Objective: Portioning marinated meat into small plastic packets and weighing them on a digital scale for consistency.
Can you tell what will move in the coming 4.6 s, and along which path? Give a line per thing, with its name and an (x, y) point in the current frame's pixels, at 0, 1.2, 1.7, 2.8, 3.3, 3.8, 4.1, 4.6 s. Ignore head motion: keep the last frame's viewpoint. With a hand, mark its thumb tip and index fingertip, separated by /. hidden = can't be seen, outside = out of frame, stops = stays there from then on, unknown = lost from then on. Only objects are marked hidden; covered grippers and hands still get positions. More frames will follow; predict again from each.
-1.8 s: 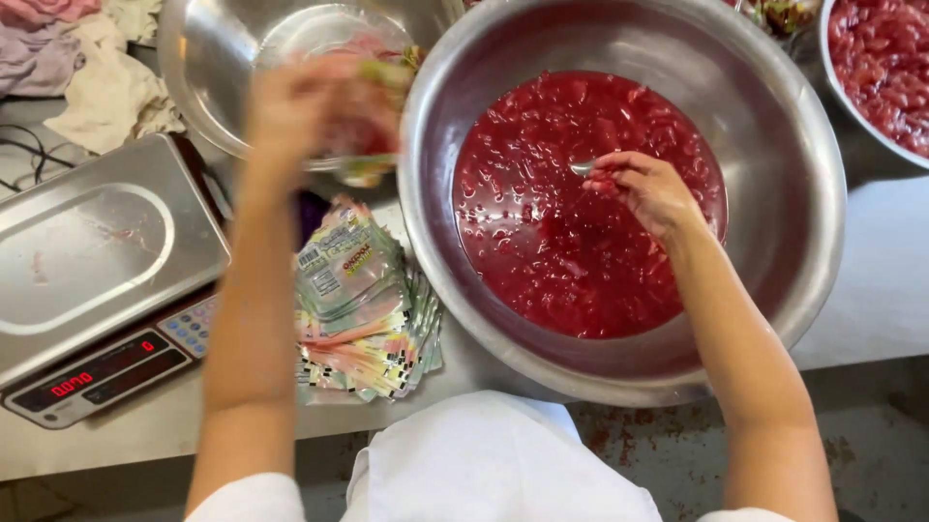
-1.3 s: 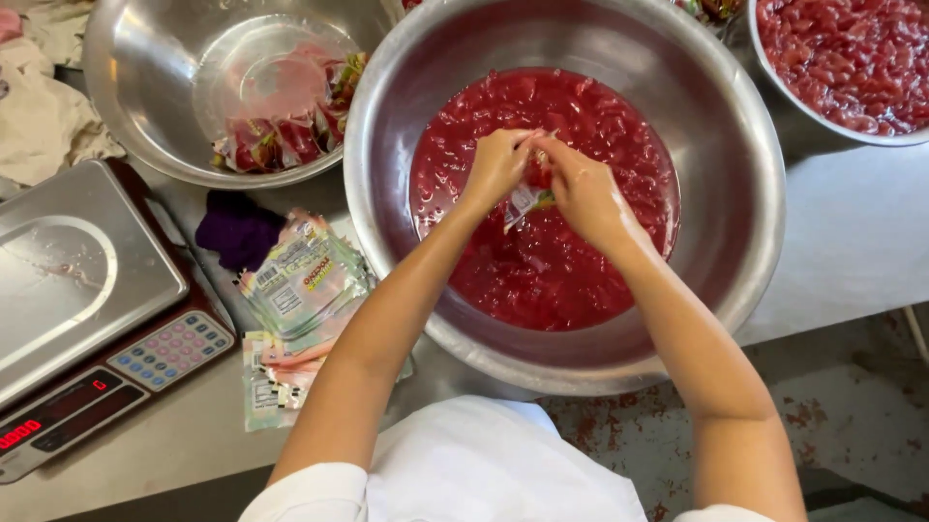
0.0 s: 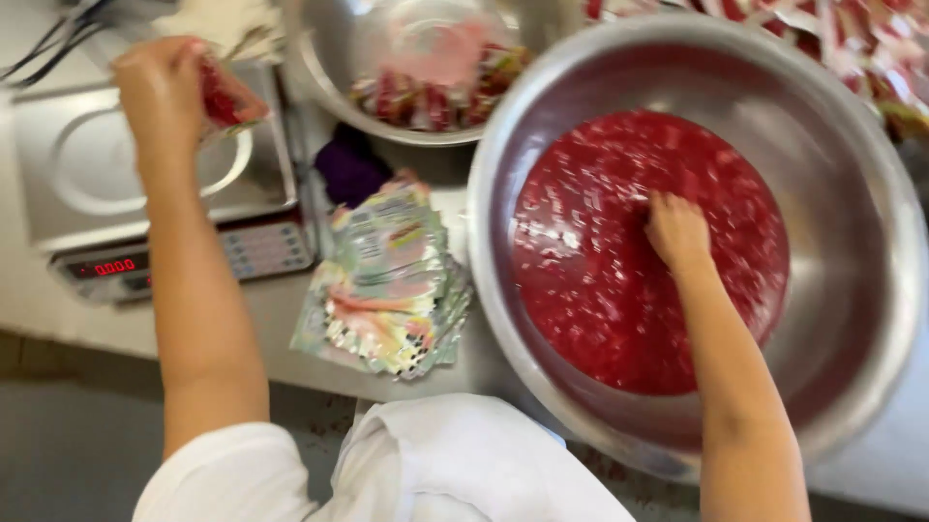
printed plastic meat packet: (225, 99) (166, 159) (562, 109) (618, 213) (589, 146) (181, 136) (122, 166) (135, 171)
small round metal scoop cup: hidden (639, 211) (613, 240) (623, 246) (623, 246) (605, 240) (597, 241) (632, 217)
left hand: (196, 52)/(199, 60) (189, 118)/(188, 122) (563, 56)/(572, 49) (636, 171)/(639, 169) (587, 85)/(589, 106) (148, 98)/(141, 104) (201, 143)/(151, 97) (165, 145)/(138, 112)
right hand: (659, 220)/(655, 197) (660, 220)/(659, 217) (642, 240)/(628, 238) (707, 207)/(707, 190) (725, 211)/(710, 200) (621, 244)/(628, 225) (619, 238)/(625, 235) (668, 215)/(683, 204)

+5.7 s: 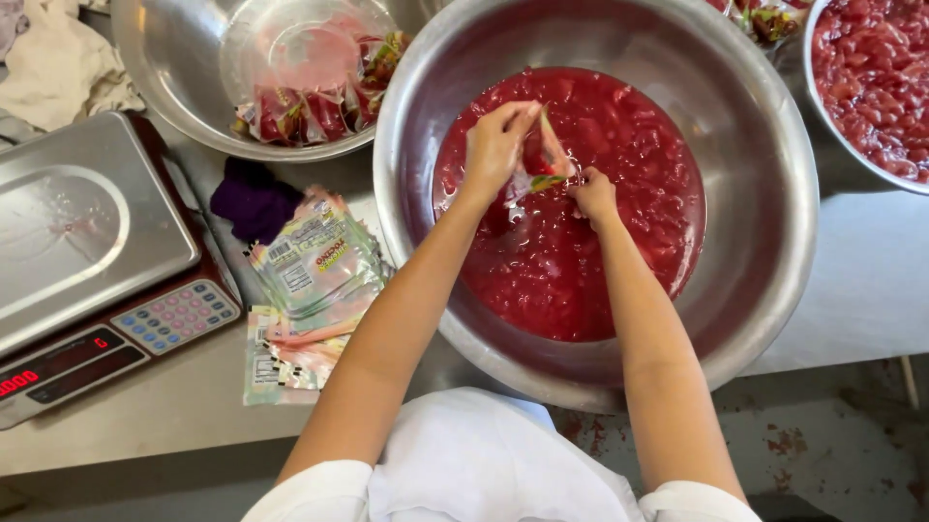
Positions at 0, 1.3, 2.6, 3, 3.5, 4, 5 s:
printed plastic meat packet: (537, 162) (518, 173) (87, 187) outside outside outside (389, 61)
small round metal scoop cup: (572, 180) (568, 117) hidden (589, 208) stops
left hand: (535, 108)/(537, 106) (519, 122)/(507, 151) (36, 128)/(76, 115) outside outside outside (341, 278)/(342, 273)
right hand: (569, 190)/(573, 181) (601, 113)/(609, 103) (141, 178)/(141, 176) (21, 243)/outside outside outside/(16, 232) (366, 41)/(406, 0)

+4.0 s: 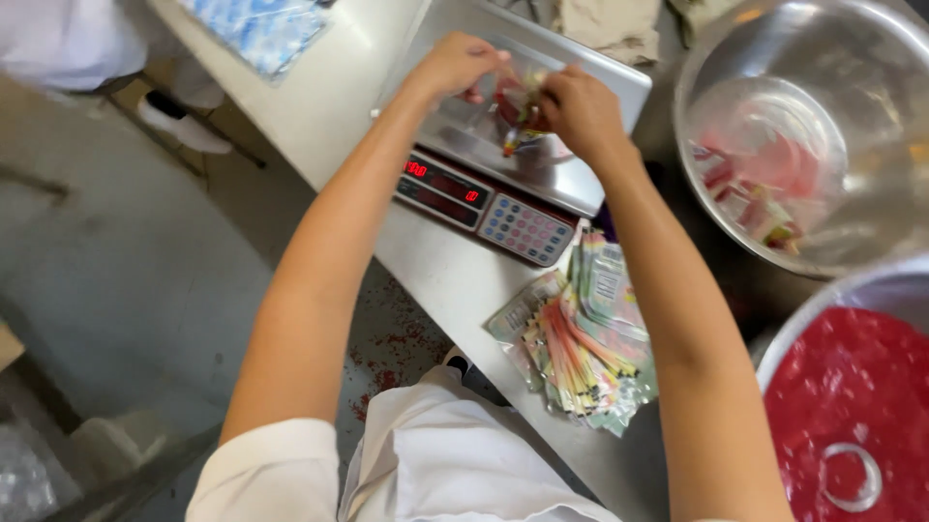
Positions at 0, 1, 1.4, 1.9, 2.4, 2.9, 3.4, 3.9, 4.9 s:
printed plastic meat packet: (523, 110) (830, 219) (849, 230) stops
printed plastic meat packet: hidden (629, 275) (675, 275) (736, 264) (920, 326) outside (910, 355) outside (903, 464)
left hand: (509, 56)/(505, 71) (628, 316)/(633, 314) (674, 283)/(680, 282) (793, 352)/(825, 351) (923, 413)/outside outside (925, 374)/outside outside outside
right hand: (543, 97)/(549, 104) (837, 192)/(902, 197) (751, 280)/(734, 275) (726, 337)/(738, 316) outside (809, 490)/(809, 479) (917, 446)/outside (900, 521)/(894, 496) outside

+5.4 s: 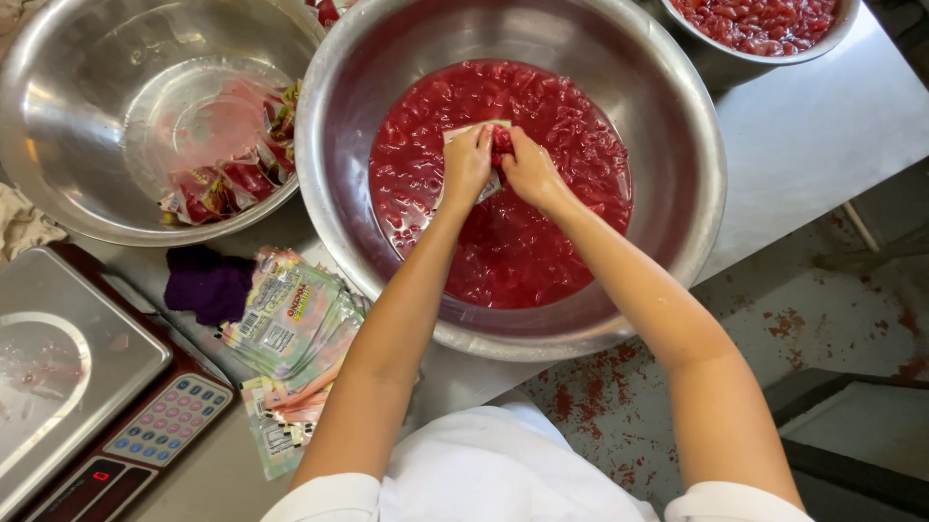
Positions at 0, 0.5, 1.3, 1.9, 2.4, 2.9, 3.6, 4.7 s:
printed plastic meat packet: (479, 157) (508, 172) (146, 183) outside outside (15, 358) (465, 164) (468, 161)
red marinated meat piece: hidden hidden hidden hidden (516, 171) (525, 161) (532, 103) hidden
left hand: (491, 125)/(496, 131) (514, 137)/(520, 140) (60, 148)/(99, 155) (109, 321)/(45, 321) (26, 335)/outside outside (445, 117)/(461, 140) (449, 117)/(457, 116)
right hand: (499, 160)/(498, 147) (515, 176)/(512, 170) (540, 207)/(524, 203) (511, 175)/(498, 152) (516, 147)/(510, 148) (518, 143)/(514, 138) (542, 100)/(537, 79) (514, 184)/(502, 178)

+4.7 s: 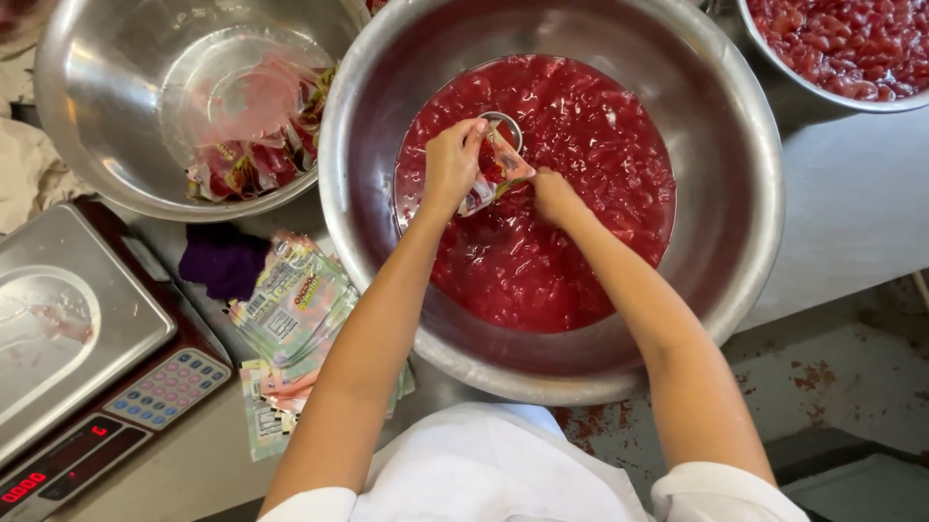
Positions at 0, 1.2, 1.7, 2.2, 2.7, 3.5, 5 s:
printed plastic meat packet: (493, 171) (493, 163) (497, 175) (488, 181) (30, 253) outside hidden
small round metal scoop cup: (498, 133) (498, 133) (498, 140) (498, 146) (499, 152) (514, 115) (482, 169)
left hand: (481, 123)/(490, 122) (482, 120)/(490, 118) (486, 131)/(494, 130) (477, 133)/(485, 131) outside (1, 332)/outside unknown
right hand: (542, 195)/(530, 187) (573, 157)/(564, 142) (601, 137)/(593, 129) (523, 158)/(504, 158) (520, 156)/(531, 143) (552, 100)/(551, 87) (576, 127)/(569, 125)

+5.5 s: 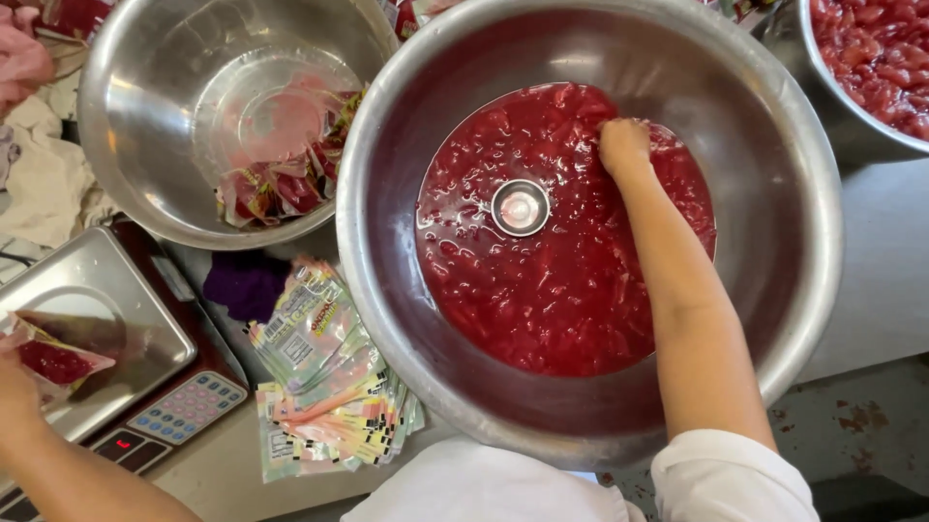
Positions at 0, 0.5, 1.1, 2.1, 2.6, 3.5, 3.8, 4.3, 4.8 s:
printed plastic meat packet: (55, 362) (122, 227) (534, 218) (61, 334) outside (90, 312) (187, 223) (453, 203) (466, 210)
small round metal scoop cup: (520, 207) (520, 207) hidden (510, 195) (522, 172) (529, 165) (519, 177) (528, 174) (490, 163)
red marinated meat piece: hidden (646, 134) (595, 176) hidden hidden hidden hidden hidden hidden
left hand: (17, 330)/(31, 324) (69, 216)/(76, 188) (543, 168)/(525, 202) (33, 321)/(44, 329) (42, 330)/outside (53, 303)/(64, 306) (129, 185)/(146, 171) (441, 159)/(449, 153) (453, 169)/(462, 169)
right hand: (612, 137)/(604, 143) (651, 129)/(639, 123) (620, 163)/(596, 161) (530, 198)/(531, 189) (537, 181)/(546, 165) (533, 183)/(535, 167) (543, 182)/(542, 173) (554, 177)/(554, 168) (522, 156)/(523, 142)

